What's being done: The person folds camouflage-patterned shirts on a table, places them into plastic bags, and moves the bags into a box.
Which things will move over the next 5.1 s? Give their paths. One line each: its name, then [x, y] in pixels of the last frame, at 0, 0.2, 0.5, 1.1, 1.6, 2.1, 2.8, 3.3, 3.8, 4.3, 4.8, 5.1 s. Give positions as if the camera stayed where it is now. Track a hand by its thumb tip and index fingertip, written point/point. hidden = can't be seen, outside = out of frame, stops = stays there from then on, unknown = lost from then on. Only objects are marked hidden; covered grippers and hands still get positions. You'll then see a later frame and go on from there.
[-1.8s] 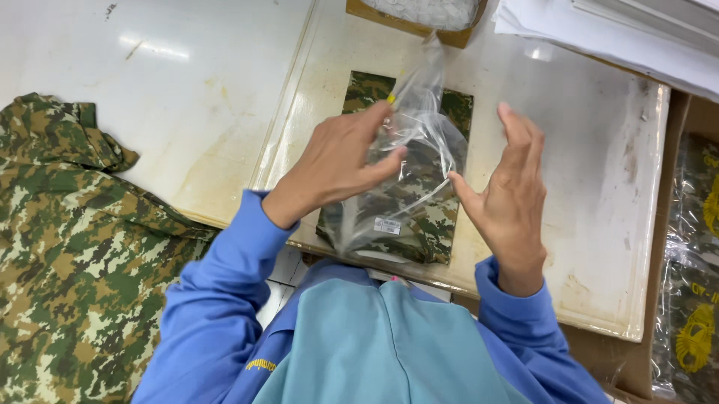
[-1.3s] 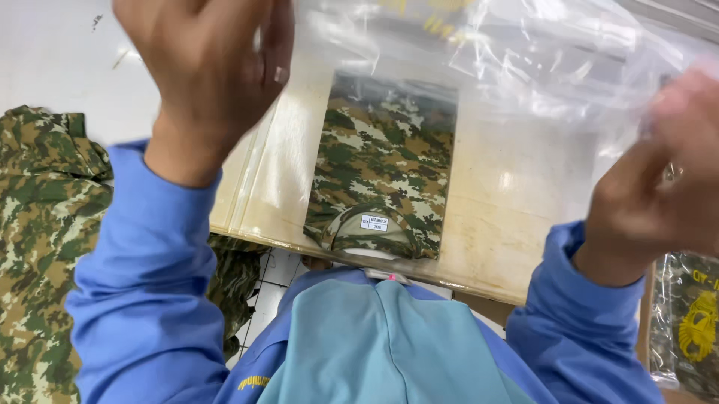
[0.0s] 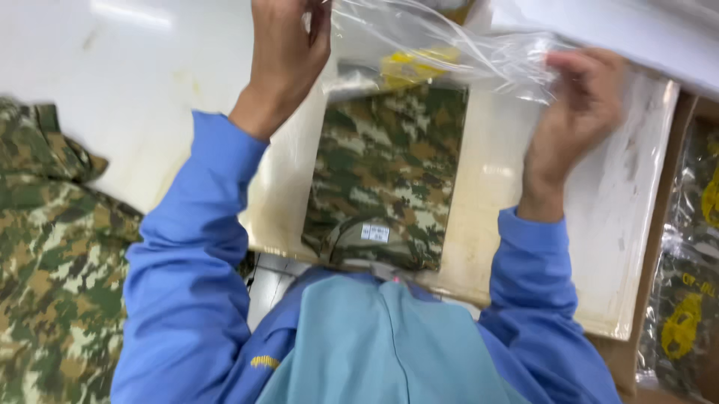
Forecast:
clear plastic bag with yellow emblem: [438, 54] [447, 7] [411, 17] [431, 28] [405, 39] [394, 34] [410, 37] [403, 46] [408, 83] [404, 133] [405, 104] [405, 128]
folded camouflage shirt with size label: [388, 174] [388, 174] [388, 174] [388, 174] [388, 174] [367, 177] [390, 192] [389, 188] [393, 189] [389, 216] [394, 186] [398, 187]
left hand: [315, 11]/[315, 22] outside [367, 68]/[375, 47] [374, 69]/[392, 35] [340, 76]/[353, 39] [320, 90]/[322, 88] [351, 104]/[341, 90] [334, 133]/[343, 121] [345, 132]/[338, 126] [328, 195]/[326, 193] [339, 170]/[334, 160] [335, 222]/[330, 205]
right hand: [559, 66]/[551, 62] [520, 95]/[525, 89] [473, 96]/[472, 79] [494, 132]/[487, 135] [450, 181]/[450, 169] [342, 86]/[340, 82] [352, 104]/[350, 104] [465, 153]/[456, 149] [480, 158]/[487, 148] [459, 217]/[451, 217] [459, 194]/[466, 185] [458, 232]/[468, 220]

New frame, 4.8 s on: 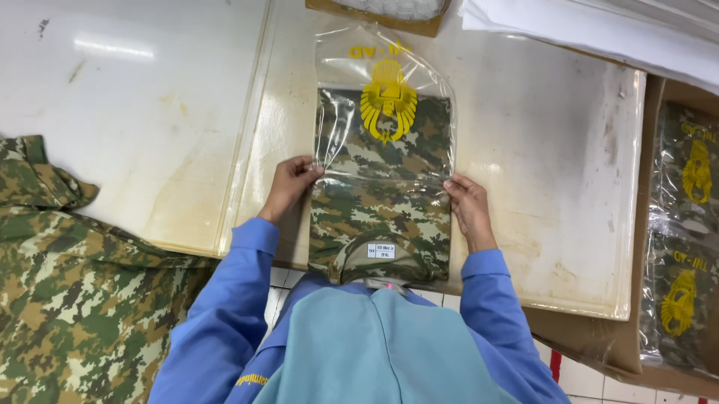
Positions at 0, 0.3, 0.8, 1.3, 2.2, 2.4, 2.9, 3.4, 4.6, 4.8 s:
clear plastic bag with yellow emblem: [385, 107] [387, 129] [391, 196] [437, 155] outside [694, 160] stops
folded camouflage shirt with size label: [382, 187] [386, 188] [391, 194] [435, 150] outside [694, 160] stops
camouflage T-shirt: [73, 309] [73, 309] [73, 309] [73, 309] [73, 309] [73, 309] [73, 309] [178, 228] [385, 185] [379, 188]
left hand: [326, 176]/[321, 166] [327, 226]/[320, 211] [315, 300]/[317, 290] [386, 272]/[392, 257] [372, 240]/[374, 211] [365, 269]/[359, 239] [259, 194]/[246, 190] [280, 191]/[285, 186] [294, 179]/[262, 158] [270, 195]/[242, 180]
right hand: [446, 190]/[451, 181] [449, 227]/[457, 215] [432, 325]/[430, 309] [426, 250]/[413, 252] outside [692, 146]/outside [375, 198]/[362, 197] [305, 200]/[301, 191] [539, 143]/[556, 122] [503, 202]/[523, 185]

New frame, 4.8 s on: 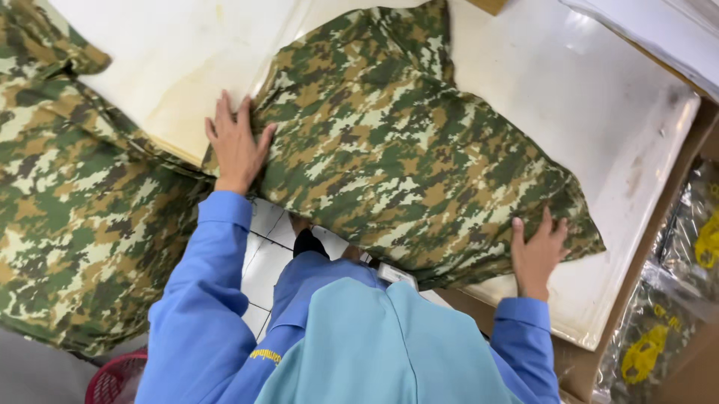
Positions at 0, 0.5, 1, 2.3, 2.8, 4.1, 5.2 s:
camouflage T-shirt: [393, 163] [403, 167] [382, 146] [417, 150] [419, 134] stops
left hand: [275, 130]/[251, 103] [320, 36]/[319, 9] [247, 119]/[241, 89] outside [246, 165]/[230, 136] [248, 161]/[226, 131] [213, 168]/[204, 143]
right hand: [520, 224]/[548, 213] [583, 157]/[602, 134] [498, 274]/[497, 287] [622, 107]/[628, 111] outside outside outside

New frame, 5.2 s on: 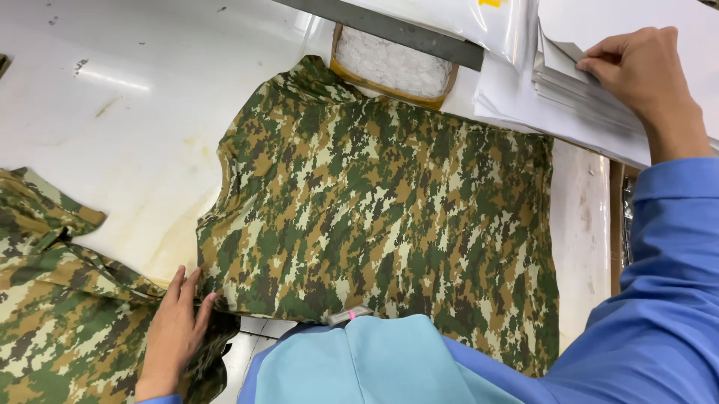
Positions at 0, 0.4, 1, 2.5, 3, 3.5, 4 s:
camouflage T-shirt: [388, 219] [388, 219] [388, 219] [388, 219] [384, 197] [403, 202] [394, 198]
white paper sheet: [635, 45] [634, 38] [372, 240] [260, 209] [277, 217] [292, 197] [292, 197]
left hand: [215, 300]/[198, 276] [219, 296]/[199, 266] [316, 263]/[313, 229] [208, 258]/[185, 244] [274, 327]/[256, 308] [277, 214]/[279, 219] [224, 258]/[190, 210]
right hand: [582, 69]/[587, 68] [586, 65]/[592, 57] [376, 233]/[369, 206] [291, 154]/[280, 141] [364, 228]/[347, 213] [369, 251]/[362, 227] [367, 252]/[370, 223]

